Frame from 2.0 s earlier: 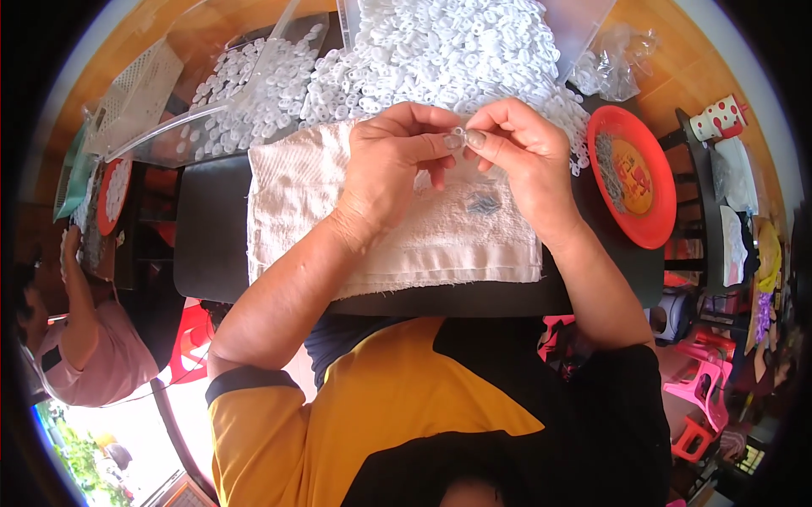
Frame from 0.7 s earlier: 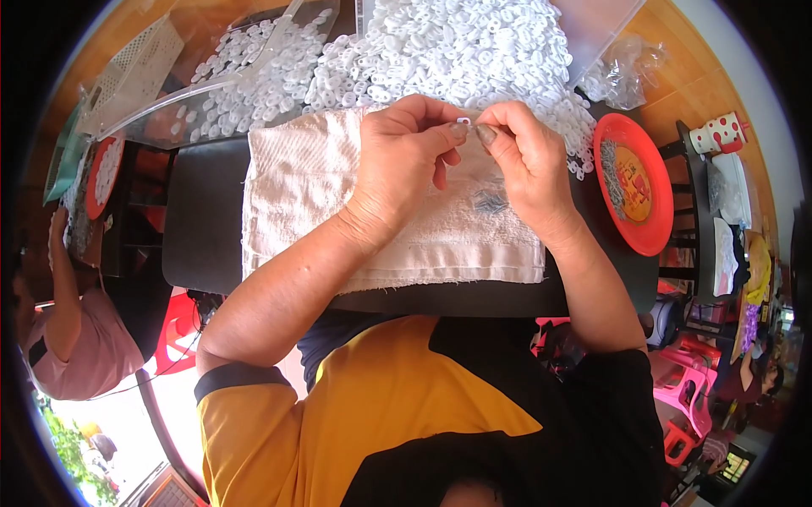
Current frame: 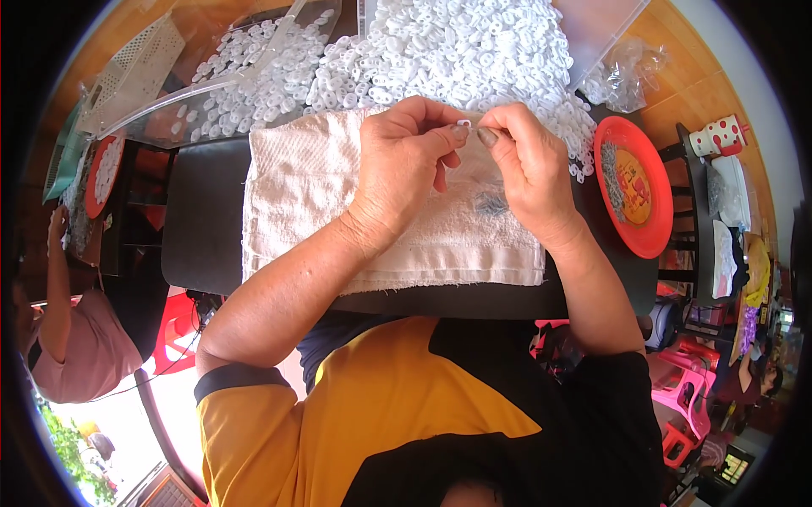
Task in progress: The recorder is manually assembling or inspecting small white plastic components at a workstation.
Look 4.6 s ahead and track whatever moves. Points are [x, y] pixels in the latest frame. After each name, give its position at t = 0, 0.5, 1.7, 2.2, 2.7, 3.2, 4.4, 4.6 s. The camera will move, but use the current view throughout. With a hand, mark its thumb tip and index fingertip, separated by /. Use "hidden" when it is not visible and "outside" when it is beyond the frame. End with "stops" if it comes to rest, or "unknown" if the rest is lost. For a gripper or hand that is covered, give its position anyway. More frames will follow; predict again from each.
small white plastic ring clip: [464, 125] [465, 131] [458, 125] [457, 122] [459, 118] [468, 122] [482, 146] [481, 154]
white oval plastic piece with holes: hidden hidden hidden hidden [497, 107] [485, 116] [486, 136] [484, 145]
left hand: [463, 129]/[463, 125] [465, 134]/[464, 131] [459, 125]/[458, 125] [455, 120]/[455, 123] [454, 117]/[454, 119] [461, 118]/[460, 122] [493, 158]/[493, 123] [493, 170]/[494, 138]
right hand: [490, 130]/[490, 127] [487, 131]/[484, 130] [489, 124]/[489, 119] [503, 73]/[504, 61] [504, 108]/[500, 107] [495, 118]/[484, 109] [505, 130]/[486, 142] [503, 137]/[483, 155]

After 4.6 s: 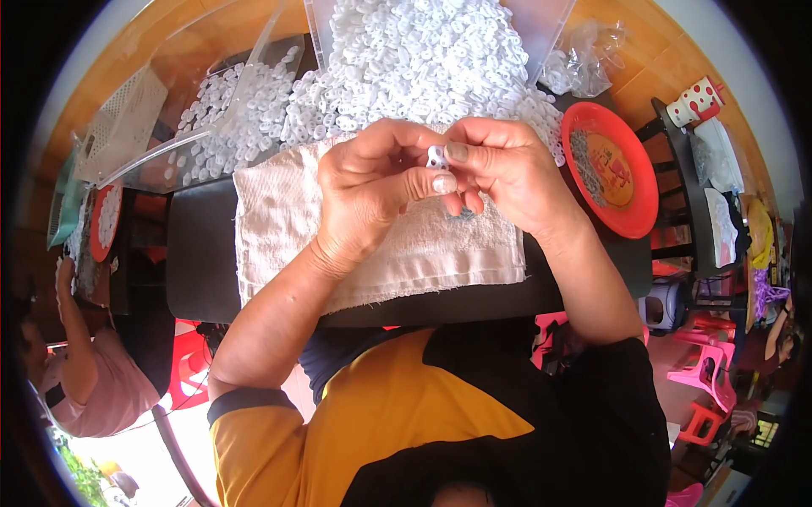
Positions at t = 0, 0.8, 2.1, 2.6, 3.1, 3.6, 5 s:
small white plastic ring clip: [435, 164] [425, 167] [435, 144] [424, 138] [431, 146] hidden [436, 133]
white oval plastic piece with holes: [436, 155] [428, 163] [438, 141] [448, 130] stops
left hand: [448, 176]/[444, 146] [444, 184]/[432, 161] [436, 154]/[434, 154] [419, 143]/[420, 147] [425, 151]/[425, 156] [426, 152]/[426, 154] [425, 130]/[427, 136]
right hand: [453, 143]/[440, 164] [447, 153]/[434, 172] [446, 145]/[443, 141] [457, 124]/[445, 123] [457, 127]/[445, 122] [455, 129]/[444, 125] [459, 124]/[449, 128]

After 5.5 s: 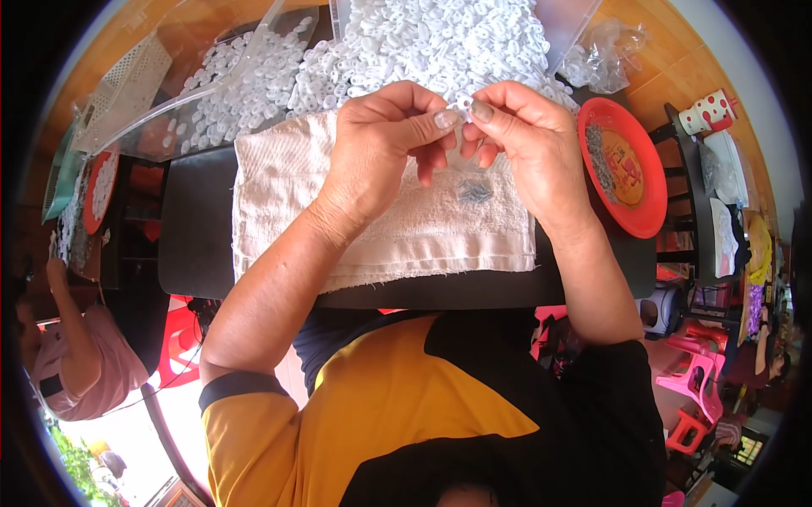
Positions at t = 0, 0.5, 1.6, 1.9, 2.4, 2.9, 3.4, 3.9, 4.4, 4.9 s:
small white plastic ring clip: [454, 112] [452, 118] [453, 134] [449, 135] hidden hidden hidden hidden hidden hidden
white oval plastic piece with holes: [466, 106] [462, 110] [457, 124] [453, 128] [445, 137] hidden hidden hidden hidden hidden
left hand: [448, 109]/[449, 120] [458, 120]/[456, 100] [468, 145]/[464, 109] [469, 145]/[458, 123] [465, 152]/[446, 130] outside [430, 81]/[428, 71] [456, 102]/[461, 114] [409, 147]/[414, 135] [416, 149]/[416, 143]
right hand: [478, 104]/[465, 111] [480, 105]/[463, 118] [474, 117]/[456, 135] [468, 126]/[455, 144] [464, 126]/[457, 155] [501, 87]/[493, 75] [493, 93]/[482, 83] [477, 113]/[483, 107] [465, 155]/[464, 154] [465, 139]/[470, 137]

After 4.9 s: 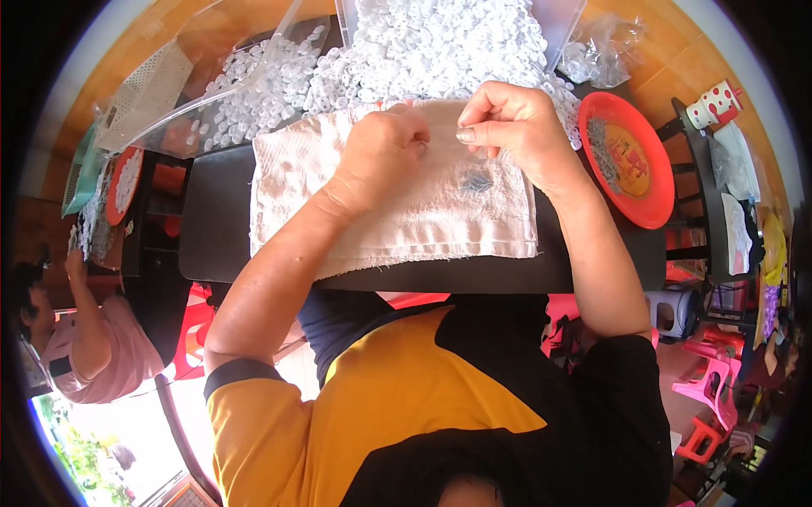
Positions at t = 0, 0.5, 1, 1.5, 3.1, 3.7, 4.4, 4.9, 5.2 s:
left hand: [422, 145]/[423, 139] [452, 127]/[448, 137] [446, 104]/[450, 116] [426, 153]/[422, 145] [435, 114]/[442, 105] [438, 109]/[440, 109] [433, 112]/[435, 116] [435, 123]/[435, 125] [423, 105]/[423, 110]
right hand: [466, 132]/[470, 131] [463, 135]/[460, 121] [467, 120]/[471, 116] [458, 133]/[466, 131] [453, 109]/[451, 109] [457, 110]/[457, 116] [455, 117]/[456, 112] [447, 126]/[452, 128] [458, 106]/[458, 109]

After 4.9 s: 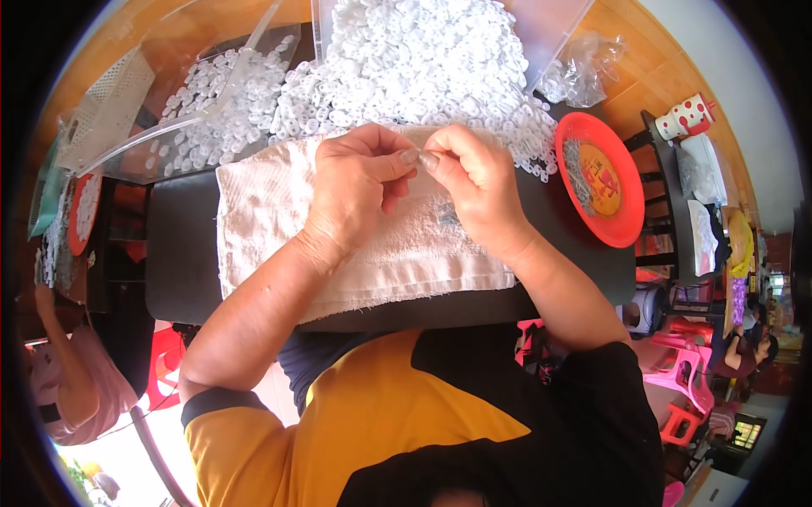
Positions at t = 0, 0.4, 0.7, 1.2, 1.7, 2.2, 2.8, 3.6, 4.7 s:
small white plastic ring clip: [417, 155] [403, 135] [401, 130] [398, 131] [398, 134] [409, 135] [412, 133] [427, 131] [424, 160]
white oval plastic piece with holes: hidden hidden hidden [431, 170] [431, 170] [429, 168] [418, 135] [424, 135] [444, 173]
left hand: [413, 151]/[412, 153] [401, 131]/[400, 137] [401, 136]/[402, 139] [392, 129]/[393, 133] [393, 133]/[394, 133] [400, 132]/[403, 132] [405, 133]/[404, 135] [423, 136]/[421, 134] [440, 162]/[430, 149]
right hand: [426, 155]/[432, 158] [436, 131]/[436, 134] [463, 66]/[456, 54] [470, 130]/[457, 123] [469, 147]/[461, 143] [446, 159]/[440, 153] [437, 128]/[433, 122] [449, 125]/[437, 132] [446, 153]/[432, 173]

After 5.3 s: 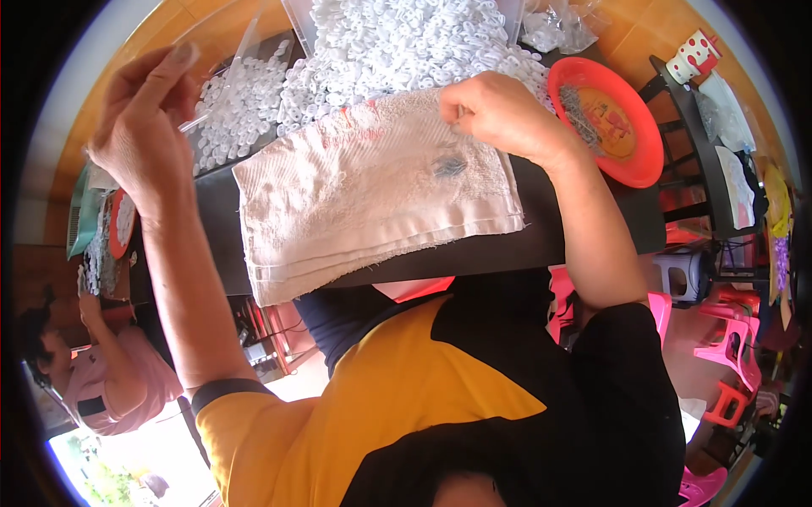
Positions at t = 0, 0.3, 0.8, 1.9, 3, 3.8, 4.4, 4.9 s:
left hand: [183, 54]/[180, 52] [339, 101]/[336, 94] [412, 111]/[417, 124] [382, 81]/[380, 79] [403, 97]/[413, 96] [401, 99]/[407, 102] [394, 104]/[396, 103] [399, 104]/[403, 105]
right hand: [461, 118]/[463, 117] [446, 130]/[450, 124] [432, 117]/[439, 115] [436, 119]/[441, 114] [420, 94]/[420, 99] [426, 97]/[425, 97] [423, 90]/[422, 85] [428, 97]/[424, 93]

